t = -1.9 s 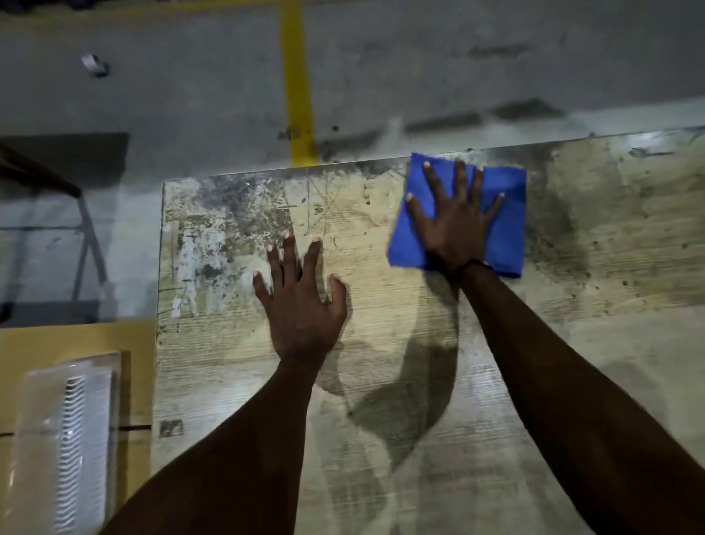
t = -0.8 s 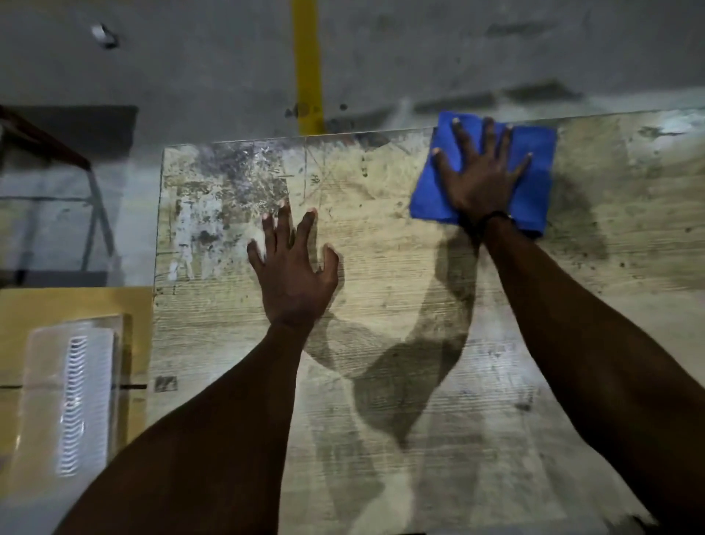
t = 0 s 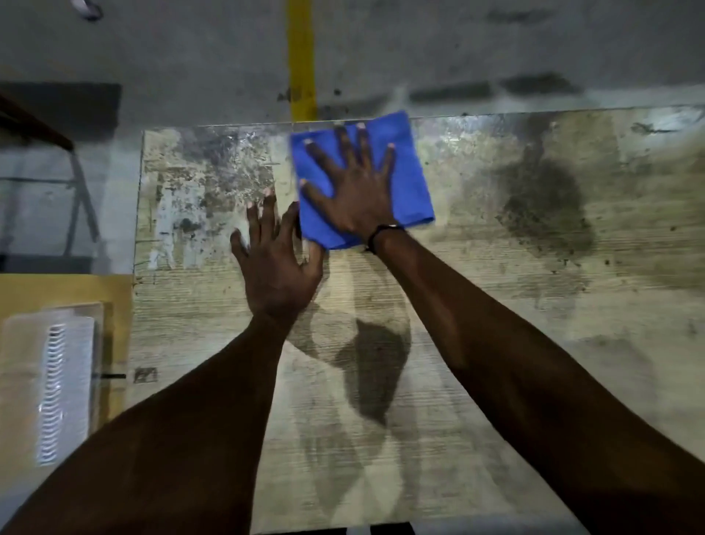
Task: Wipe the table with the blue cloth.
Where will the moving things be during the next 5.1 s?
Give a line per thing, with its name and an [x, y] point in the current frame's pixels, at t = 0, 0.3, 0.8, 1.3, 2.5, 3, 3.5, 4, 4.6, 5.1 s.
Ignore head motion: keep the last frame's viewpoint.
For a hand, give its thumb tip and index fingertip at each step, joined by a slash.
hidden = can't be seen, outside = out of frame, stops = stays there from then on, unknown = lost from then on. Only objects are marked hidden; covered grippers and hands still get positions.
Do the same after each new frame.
blue cloth: [361, 180] [480, 161] [401, 162] [421, 234] [476, 216] [468, 227] [474, 244] [474, 287] [498, 336] [508, 396]
left hand: [312, 238]/[291, 204] [313, 238]/[294, 201] [312, 239]/[292, 200] [312, 240]/[293, 200] [313, 239]/[293, 202] [312, 240]/[293, 203] [313, 240]/[294, 204] [312, 240]/[293, 204] [328, 346]/[306, 303] [330, 355]/[308, 313]
right hand: [308, 183]/[316, 144] [432, 138]/[454, 112] [346, 157]/[356, 119] [370, 234]/[376, 192] [425, 198]/[451, 164] [415, 211]/[440, 174] [419, 229]/[444, 190] [417, 273]/[441, 233] [442, 320]/[467, 276] [448, 374]/[473, 329]

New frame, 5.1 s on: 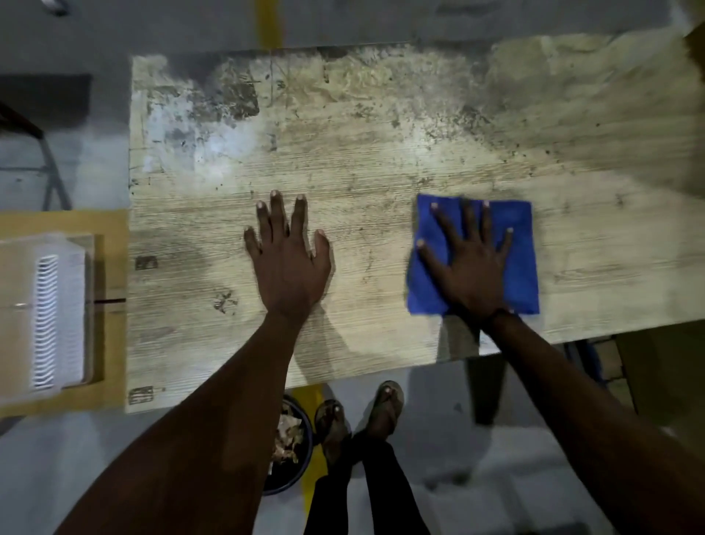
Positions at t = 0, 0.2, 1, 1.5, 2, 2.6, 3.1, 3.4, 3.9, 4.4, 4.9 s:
blue cloth: [474, 256] [425, 217] [455, 202] [468, 224] [486, 270] [511, 295] [588, 294] [551, 298] [541, 260] [518, 269] [524, 281]
left hand: [317, 233]/[295, 198] [316, 234]/[295, 199] [316, 233]/[294, 198] [318, 233]/[296, 197] [326, 286]/[303, 250] [341, 309]/[310, 275] [432, 253]/[413, 218] [436, 252]/[416, 217] [437, 252]/[418, 216] [433, 242]/[412, 208] [428, 188]/[409, 155]
right hand: [422, 245]/[440, 206] [374, 208]/[394, 173] [406, 183]/[430, 153] [419, 207]/[444, 174] [434, 256]/[455, 218] [457, 281]/[477, 242] [536, 275]/[559, 239] [500, 291]/[510, 252] [492, 256]/[500, 217] [468, 265]/[478, 224] [472, 272]/[486, 232]

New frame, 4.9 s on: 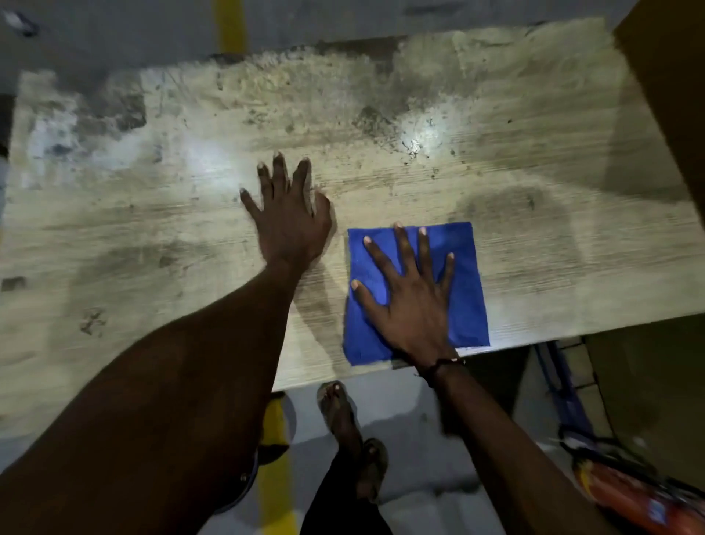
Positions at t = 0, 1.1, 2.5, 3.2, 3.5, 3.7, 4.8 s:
blue cloth: [414, 291] [454, 203] [400, 160] [440, 99] [365, 87] [447, 80] [394, 81]
left hand: [317, 195]/[300, 161] [318, 195]/[301, 161] [311, 134]/[295, 106] [311, 130]/[294, 97] stops
right hand: [359, 283]/[375, 239] [400, 196]/[414, 159] [353, 153]/[364, 117] [395, 89]/[414, 58] [319, 91]/[323, 58] [402, 65]/[422, 41] [346, 83]/[355, 49]

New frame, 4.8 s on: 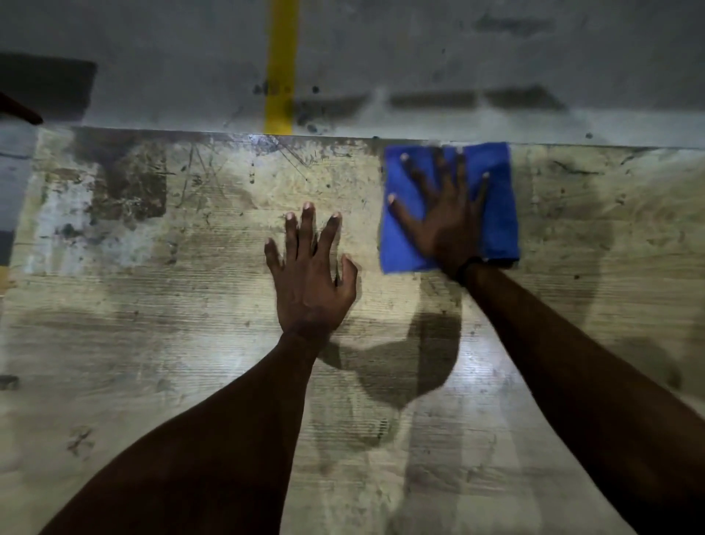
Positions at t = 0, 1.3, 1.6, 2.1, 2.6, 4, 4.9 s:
blue cloth: [451, 205] [449, 286] [484, 406] [526, 495] [600, 504] [532, 402] [581, 227]
left hand: [343, 257]/[329, 213] [342, 260]/[330, 217] [345, 274]/[332, 234] [369, 420]/[355, 378] [454, 395]/[439, 349] [444, 260]/[427, 221] [441, 256]/[428, 215]
right hand: [394, 198]/[412, 156] [396, 268]/[426, 230] [427, 383]/[452, 340] [462, 473]/[486, 428] [536, 477]/[562, 432] [472, 389]/[491, 341] [532, 205]/[557, 171]

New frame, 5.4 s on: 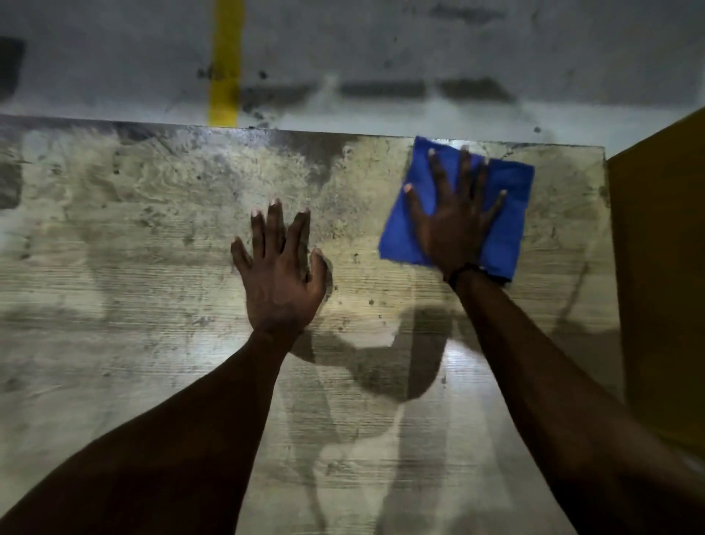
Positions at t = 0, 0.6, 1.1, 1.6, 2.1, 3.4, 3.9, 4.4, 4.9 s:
blue cloth: [460, 210] [481, 183] [467, 204] [453, 293] [464, 391] [589, 473] [574, 382] [562, 369] [508, 365]
left hand: [313, 249]/[297, 209] [313, 250]/[297, 208] [314, 251]/[298, 208] [314, 253]/[301, 211] [316, 257]/[301, 220] [395, 420]/[366, 385] stops
right hand: [409, 188]/[437, 155] [436, 153]/[464, 124] [417, 186]/[445, 149] [396, 279]/[420, 236] [407, 373]/[429, 329] [532, 448]/[563, 409] [520, 375]/[542, 330] [507, 364]/[528, 319] [455, 369]/[470, 320]

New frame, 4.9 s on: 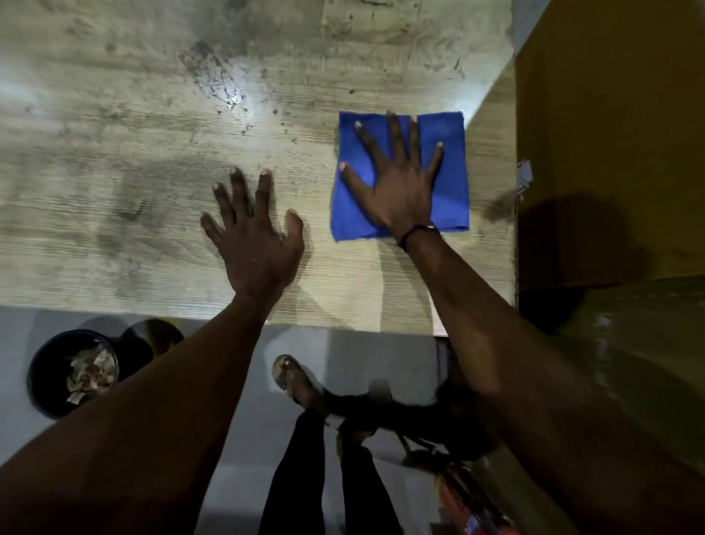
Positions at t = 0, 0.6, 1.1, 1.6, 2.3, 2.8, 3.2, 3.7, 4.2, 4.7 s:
blue cloth: [401, 174] [443, 208] [424, 228] [447, 213] [430, 234] [470, 139] [470, 105] [446, 134] [419, 135] [390, 75]
left hand: [289, 215]/[260, 173] [290, 213]/[261, 172] [290, 214]/[261, 172] [290, 215]/[260, 174] [330, 105]/[320, 70] [334, 95]/[319, 57] [335, 94]/[321, 53] [333, 94]/[320, 47] [333, 91]/[320, 50] [331, 95]/[308, 52]
right hand: [346, 168]/[366, 129] [387, 199]/[411, 158] [369, 217]/[394, 173] [393, 197]/[422, 156] [374, 228]/[391, 183] [419, 125]/[443, 88] [417, 91]/[440, 53] [391, 129]/[412, 87] [364, 131]/[385, 87] [337, 74]/[351, 34]

